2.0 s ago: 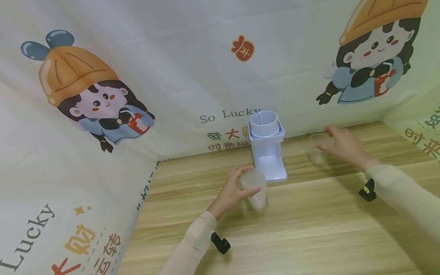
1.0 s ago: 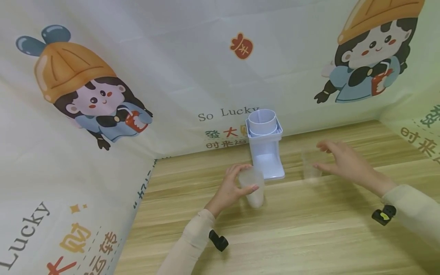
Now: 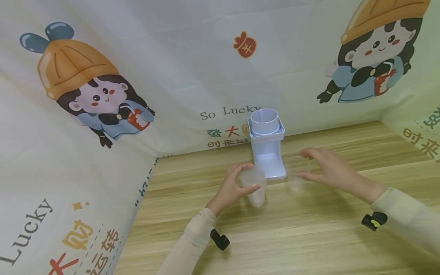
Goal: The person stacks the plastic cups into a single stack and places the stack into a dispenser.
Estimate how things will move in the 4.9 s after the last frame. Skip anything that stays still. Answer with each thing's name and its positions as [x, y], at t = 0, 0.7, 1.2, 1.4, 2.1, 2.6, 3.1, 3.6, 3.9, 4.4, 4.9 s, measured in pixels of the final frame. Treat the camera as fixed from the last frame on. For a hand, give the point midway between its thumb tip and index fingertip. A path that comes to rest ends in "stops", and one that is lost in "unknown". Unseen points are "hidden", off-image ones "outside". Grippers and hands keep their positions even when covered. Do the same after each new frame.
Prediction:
single clear plastic cup: [298, 173] [282, 180] [278, 177] [277, 176] [276, 169] [275, 161] [271, 157] [262, 155] [254, 159] [252, 164] [252, 172]
right hand: [288, 162] [273, 167] [272, 166] [271, 164] [270, 158] [270, 152] [267, 148] [257, 146] [249, 149] [246, 155] [246, 162]

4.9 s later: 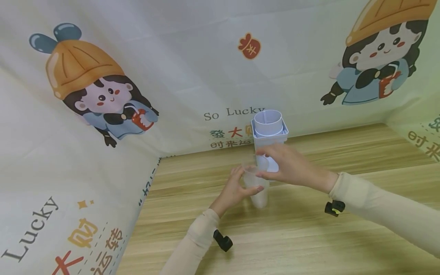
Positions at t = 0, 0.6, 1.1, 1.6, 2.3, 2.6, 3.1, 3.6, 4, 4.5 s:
stack of translucent plastic cups: [257, 189] [257, 189] [257, 187] [257, 187] [257, 187] [257, 187] [257, 186] [257, 186] [257, 183] [258, 167]
left hand: [252, 175] [251, 175] [251, 175] [251, 176] [245, 172] [240, 171] [243, 181] [245, 182] [246, 179] [245, 165]
right hand: [250, 163] [249, 169] [249, 172] [248, 172] [251, 166] [256, 162] [251, 170] [251, 172] [252, 169] [253, 152]

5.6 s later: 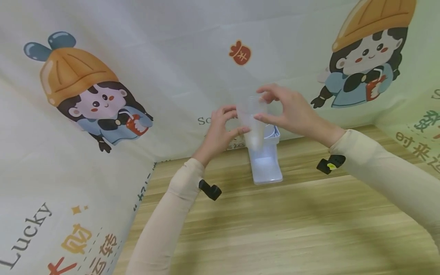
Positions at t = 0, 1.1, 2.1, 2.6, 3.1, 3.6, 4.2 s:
stack of translucent plastic cups: [252, 124] [255, 99] [259, 113] [259, 119] stops
left hand: [240, 123] [242, 102] [247, 117] stops
right hand: [249, 107] [251, 87] [254, 104] [254, 109] [254, 111] [259, 110] [259, 114]

